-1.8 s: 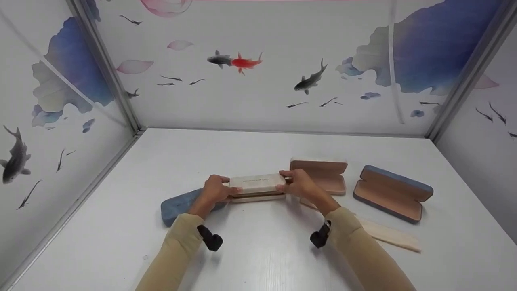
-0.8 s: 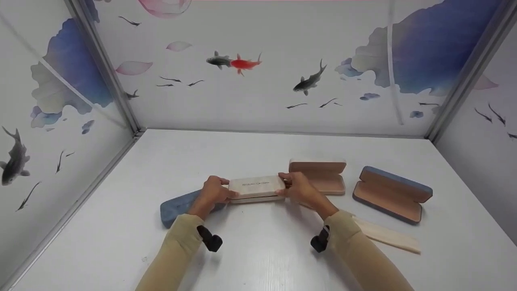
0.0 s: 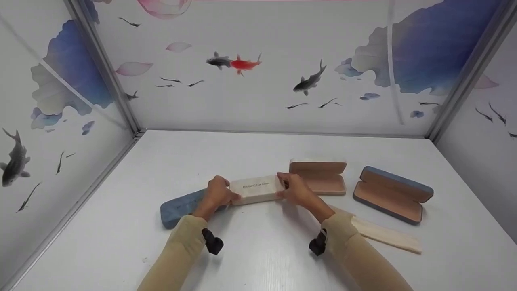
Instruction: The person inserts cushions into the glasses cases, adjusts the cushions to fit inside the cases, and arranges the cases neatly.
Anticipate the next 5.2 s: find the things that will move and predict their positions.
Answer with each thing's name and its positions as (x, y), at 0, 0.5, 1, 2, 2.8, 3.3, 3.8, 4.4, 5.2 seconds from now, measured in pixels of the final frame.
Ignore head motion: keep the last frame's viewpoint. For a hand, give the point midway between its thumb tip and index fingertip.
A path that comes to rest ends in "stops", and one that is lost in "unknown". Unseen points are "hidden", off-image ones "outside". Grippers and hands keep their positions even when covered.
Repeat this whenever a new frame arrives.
cream glasses case: (256, 190) (256, 190) (267, 188) stops
left hand: (238, 191) (239, 186) (242, 174) (278, 167) (320, 186) (350, 202) (361, 212) (359, 223) (360, 232)
right hand: (281, 184) (281, 185) (285, 177) (328, 175) (380, 194) (403, 207) (411, 221) (412, 234) (411, 240)

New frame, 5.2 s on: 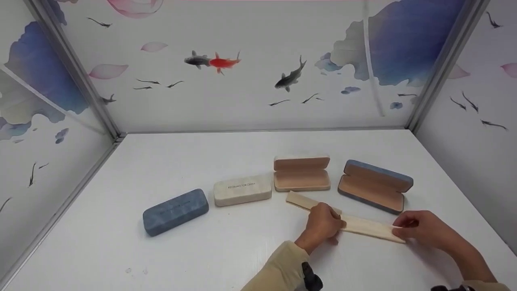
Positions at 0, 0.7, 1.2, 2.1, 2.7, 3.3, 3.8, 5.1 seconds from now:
pale yellow folded cloth cushion: (371, 228) (362, 217) (344, 195) (309, 178) (301, 177) (301, 176) (301, 178) (302, 180)
left hand: (346, 224) (335, 211) (318, 196) (289, 179) (279, 178) (279, 175) stops
right hand: (394, 229) (386, 214) (370, 189) (337, 170) (326, 169) stops

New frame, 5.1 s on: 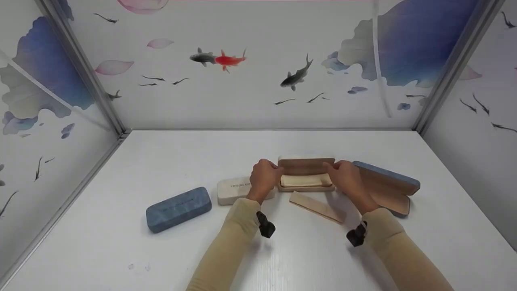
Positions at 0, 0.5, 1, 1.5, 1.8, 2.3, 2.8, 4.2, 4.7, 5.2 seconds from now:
left hand: (285, 174) (280, 158) (287, 152) (287, 155) (287, 157) (287, 158) (290, 162) (291, 175) stops
right hand: (330, 167) (331, 165) (330, 157) (330, 156) (328, 158) (327, 160) (328, 164) (330, 176) (329, 179) (327, 180)

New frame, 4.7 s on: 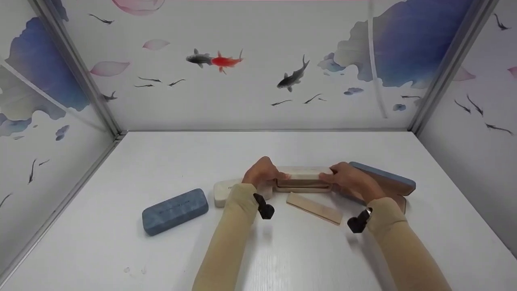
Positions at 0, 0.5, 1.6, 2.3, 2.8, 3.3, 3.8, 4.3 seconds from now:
left hand: (287, 176) (285, 173) (286, 178) (289, 177) (290, 168) (290, 181) (296, 194) (296, 201)
right hand: (326, 180) (324, 181) (323, 180) (324, 179) (330, 180) (339, 196) (339, 208) (338, 213)

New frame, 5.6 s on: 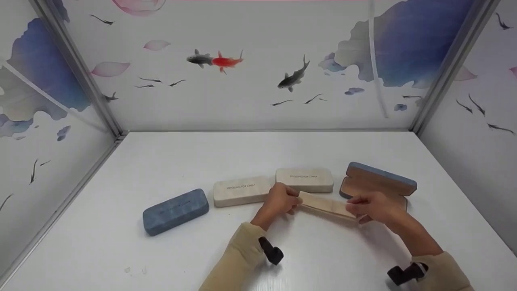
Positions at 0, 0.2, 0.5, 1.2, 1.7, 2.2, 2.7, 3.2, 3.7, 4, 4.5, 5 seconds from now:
beige folded cloth cushion: (326, 206) (333, 203) (344, 196) (364, 194) (372, 196) stops
left hand: (304, 198) (310, 196) (320, 189) (339, 183) (347, 185) (350, 185) (349, 185) (346, 178) (357, 162) (361, 159) (361, 163) (359, 165)
right hand: (348, 207) (353, 206) (365, 203) (388, 206) (398, 208) (399, 206) (400, 207) (401, 208) (420, 189) (422, 178) (411, 183) (407, 187)

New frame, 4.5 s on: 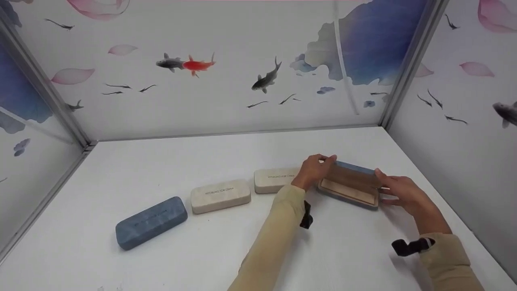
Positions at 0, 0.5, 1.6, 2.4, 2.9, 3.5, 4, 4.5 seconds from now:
left hand: (335, 160) (333, 161) (333, 169) (331, 172) (329, 178) (331, 175) (331, 179) (330, 180)
right hand: (381, 175) (378, 179) (375, 185) (375, 186) (376, 186) (375, 188) stops

